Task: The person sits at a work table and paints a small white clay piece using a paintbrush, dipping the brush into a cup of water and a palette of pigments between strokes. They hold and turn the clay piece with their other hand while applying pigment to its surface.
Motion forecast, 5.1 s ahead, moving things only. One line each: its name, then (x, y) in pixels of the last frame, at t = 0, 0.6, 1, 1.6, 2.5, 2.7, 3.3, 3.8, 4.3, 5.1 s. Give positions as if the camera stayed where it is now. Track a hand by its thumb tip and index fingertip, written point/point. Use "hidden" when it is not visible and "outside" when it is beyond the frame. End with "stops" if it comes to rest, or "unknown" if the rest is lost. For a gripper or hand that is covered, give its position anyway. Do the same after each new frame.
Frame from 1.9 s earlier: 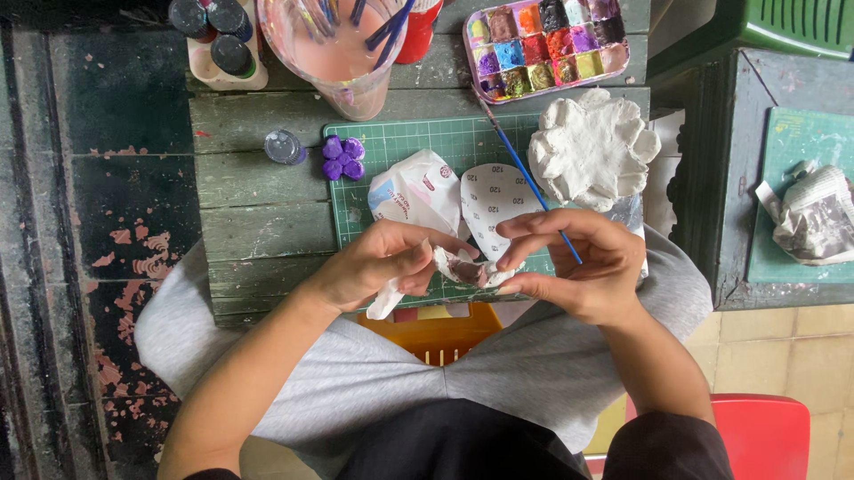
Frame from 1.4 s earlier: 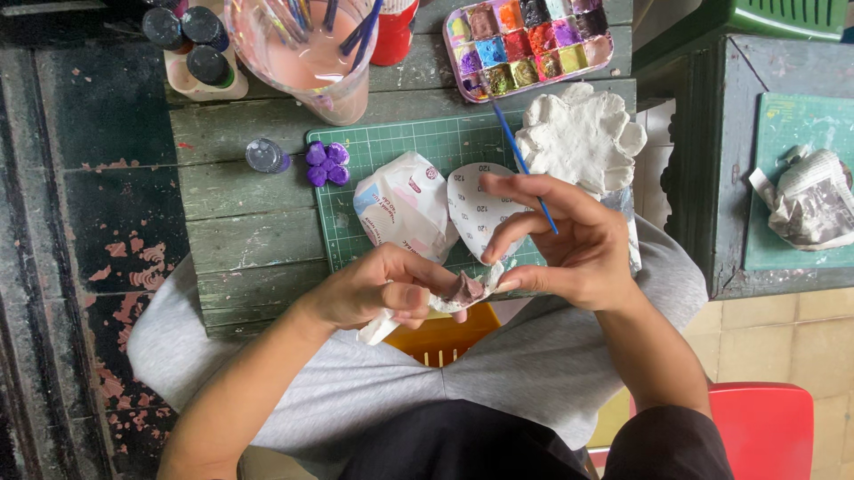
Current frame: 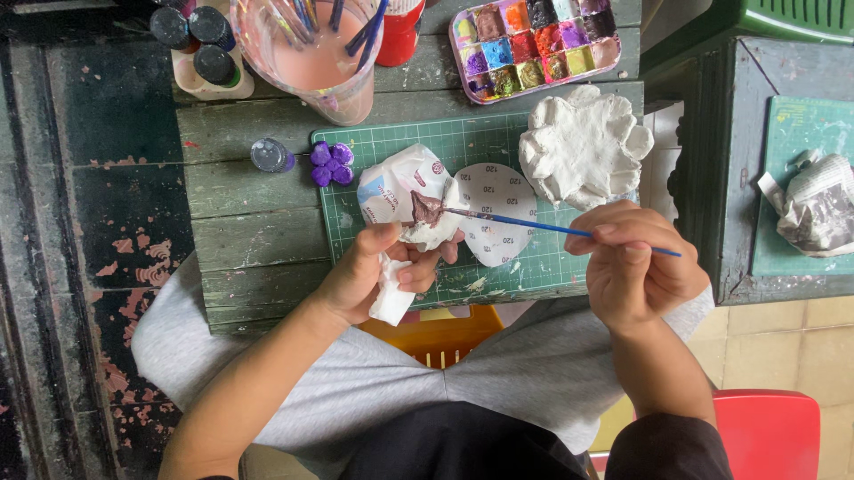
blue paintbrush: (560, 229) (605, 211) (403, 44) (473, 13) outside outside outside outside outside outside
small white and brown clay piece: (434, 217) (432, 210) (445, 206) (438, 200) (434, 201) (433, 201) (433, 201) (434, 201) (434, 201) (426, 195)
crumpled white tissue: (391, 292) (390, 290) (392, 283) (387, 278) (383, 279) (383, 279) (383, 279) (383, 279) (383, 278) (378, 273)
left hand: (394, 223)/(450, 243) (393, 218)/(445, 240) (412, 219)/(449, 231) (401, 207)/(445, 220) (395, 208)/(440, 229) (394, 207)/(440, 226) (396, 207)/(441, 223) (399, 208)/(442, 224) (399, 209)/(442, 223) (388, 196)/(440, 218)
right hand: (637, 244)/(606, 229) (673, 222)/(647, 209) (452, 47)/(444, 42) outside outside outside outside outside outside outside

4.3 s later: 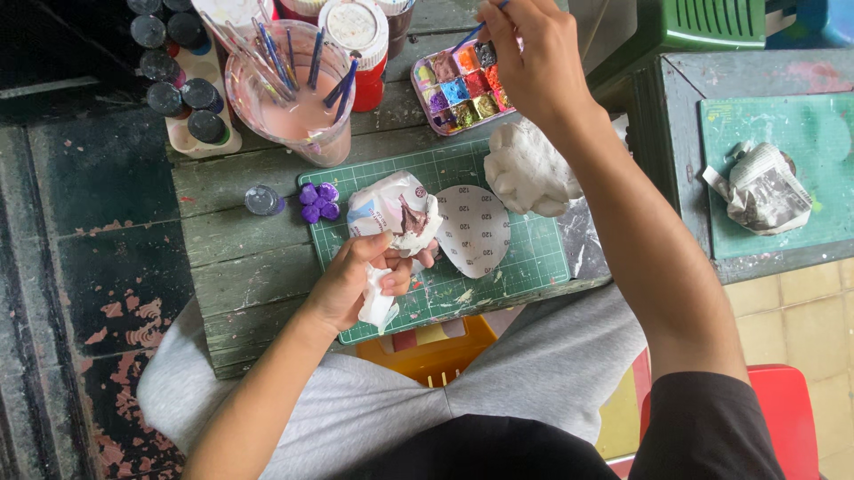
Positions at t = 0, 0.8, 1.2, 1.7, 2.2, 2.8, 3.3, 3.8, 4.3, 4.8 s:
blue paintbrush: (483, 24) (485, 35) (578, 185) (511, 255) (514, 253) (521, 246) (515, 248) (512, 269) (512, 272) (511, 276)
left hand: (385, 235)/(426, 244) (374, 225)/(424, 240) (377, 226)/(423, 241) (383, 235)/(421, 241) (383, 237)/(422, 252) (384, 239)/(423, 257) (383, 238)/(421, 257) (394, 245)/(422, 238) stops
right hand: (494, 12)/(488, 14) (498, 16)/(492, 21) (630, 186)/(604, 180) (552, 275)/(539, 264) (554, 267)/(543, 258) (560, 260)/(548, 252) (557, 262)/(547, 252) (536, 279)/(530, 272) (531, 287)/(529, 276) (530, 284)/(528, 275)

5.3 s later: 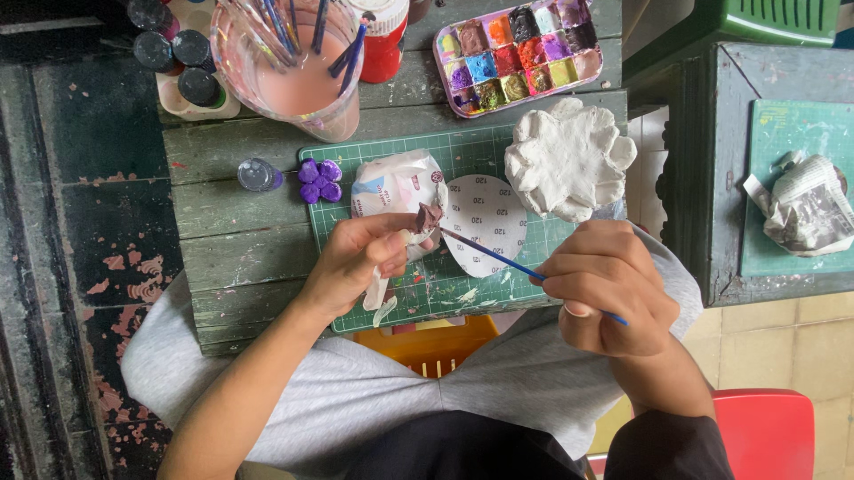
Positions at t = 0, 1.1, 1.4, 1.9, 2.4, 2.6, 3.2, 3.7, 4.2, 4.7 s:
blue paintbrush: (530, 272) (531, 254) (529, 252) (533, 262) (520, 290) (521, 293) (520, 284) (535, 284) (551, 305) (558, 303)
small white and brown clay piece: (427, 221) (426, 217) (423, 213) (423, 215) (425, 220) (426, 219) (425, 218) (419, 220) (422, 234) (421, 239)
crumpled white tissue: (375, 289) (374, 287) (373, 283) (373, 283) (376, 289) (378, 289) (376, 288) (371, 284) (358, 254) (354, 258)
left hand: (400, 238)/(429, 230) (398, 236)/(425, 222) (392, 232)/(422, 231) (395, 233)/(428, 222) (412, 241)/(413, 213) (413, 243)/(415, 213) (409, 238)/(415, 212) (387, 237)/(421, 239) (394, 271)/(404, 218) (399, 278)/(396, 209)
right hand: (555, 291)/(548, 279) (572, 258)/(564, 252) (583, 259)/(571, 250) (586, 276)/(569, 267) (553, 299)/(544, 294) (555, 293)/(543, 293) (556, 292)/(544, 289) (568, 304)/(558, 297) (596, 316)/(581, 315) (609, 313)/(591, 311)

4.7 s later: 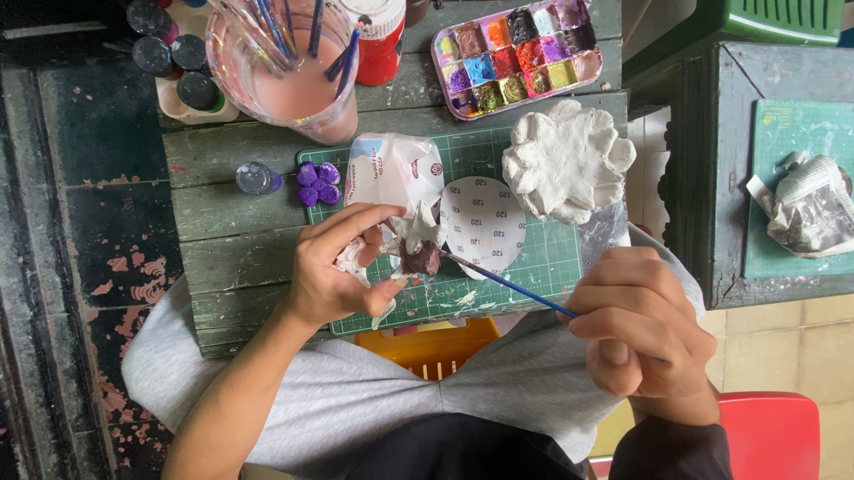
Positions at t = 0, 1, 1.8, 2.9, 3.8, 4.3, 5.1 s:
blue paintbrush: (555, 307) (553, 307) (532, 308) (550, 298) (554, 296) (549, 314) (558, 297)
crumpled white tissue: (352, 260) (350, 258) (373, 293) stops
left hand: (398, 281)/(395, 211) (397, 278)/(390, 210) (375, 253)/(411, 222) (385, 263)/(409, 218) (385, 262)/(408, 218) (385, 263)/(407, 218) (387, 256)/(409, 217)
right hand: (606, 317)/(589, 315) (595, 320)/(581, 321) (570, 325)/(561, 323) (600, 302)/(578, 299) (615, 306)/(592, 295) (589, 324)/(576, 328) (619, 299)/(591, 298)

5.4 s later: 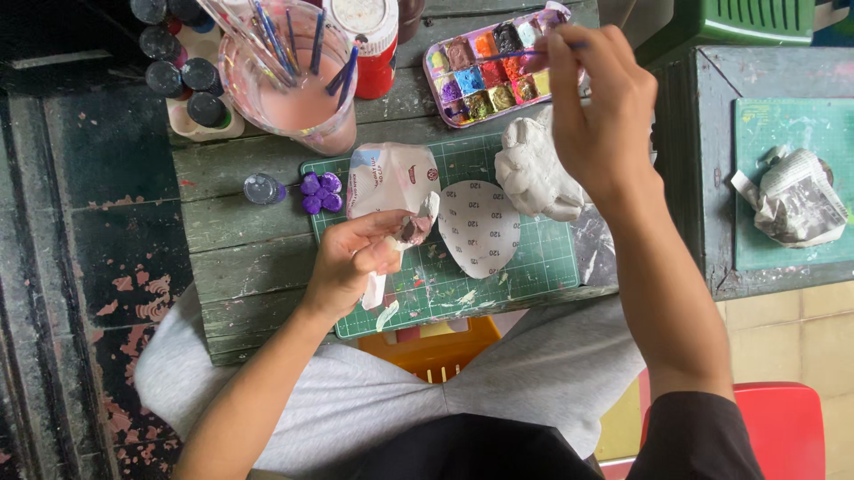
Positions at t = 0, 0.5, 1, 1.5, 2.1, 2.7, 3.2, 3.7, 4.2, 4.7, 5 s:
blue paintbrush: (523, 52) (509, 36) (510, 37) (508, 36) (507, 40) (509, 46) (518, 282) (511, 270) (523, 279) (517, 280) (510, 284)
left hand: (392, 242)/(418, 220) (388, 234)/(423, 225) (388, 227)/(422, 226) (390, 225)/(420, 239) (391, 226)/(423, 229) (389, 222)/(419, 240) (380, 216)/(415, 242) (388, 227)/(418, 244) (389, 233)/(418, 237) stops
right hand: (565, 54)/(552, 55) (523, 32)/(514, 32) (516, 38)/(508, 35) (528, 30)/(518, 29) (517, 35)/(505, 30) (526, 38)/(514, 29) (572, 302)/(554, 292) (561, 292)/(551, 279) (576, 295)/(563, 281) (558, 293)/(546, 280) (549, 304)/(540, 289)

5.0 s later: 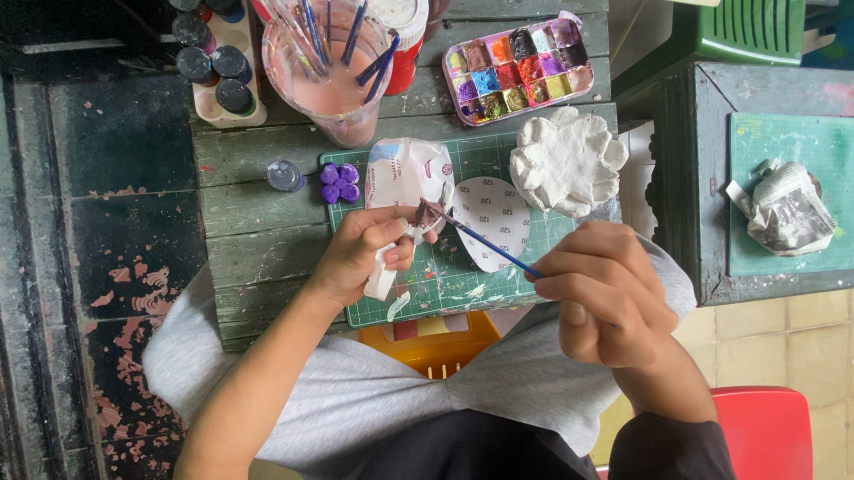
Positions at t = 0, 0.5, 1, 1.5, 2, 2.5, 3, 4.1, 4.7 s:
blue paintbrush: (528, 271) (512, 284) (508, 286) (509, 271) (513, 275) (525, 261) (509, 287) (505, 279) (501, 278)
left hand: (404, 224)/(431, 226) (390, 216)/(426, 241) (390, 217)/(426, 238) (391, 217)/(425, 229) (395, 219)/(429, 219) (399, 224)/(428, 218) (400, 224)/(429, 217) (377, 211)/(431, 230) (380, 213)/(432, 231)
right hand: (567, 289)/(557, 276) (546, 297)/(541, 289) (536, 301)/(533, 289) (544, 283)/(536, 275) (551, 291)/(542, 279) (561, 276)/(552, 267) (536, 300)/(529, 290) (539, 292)/(538, 288) (538, 291)/(534, 287)

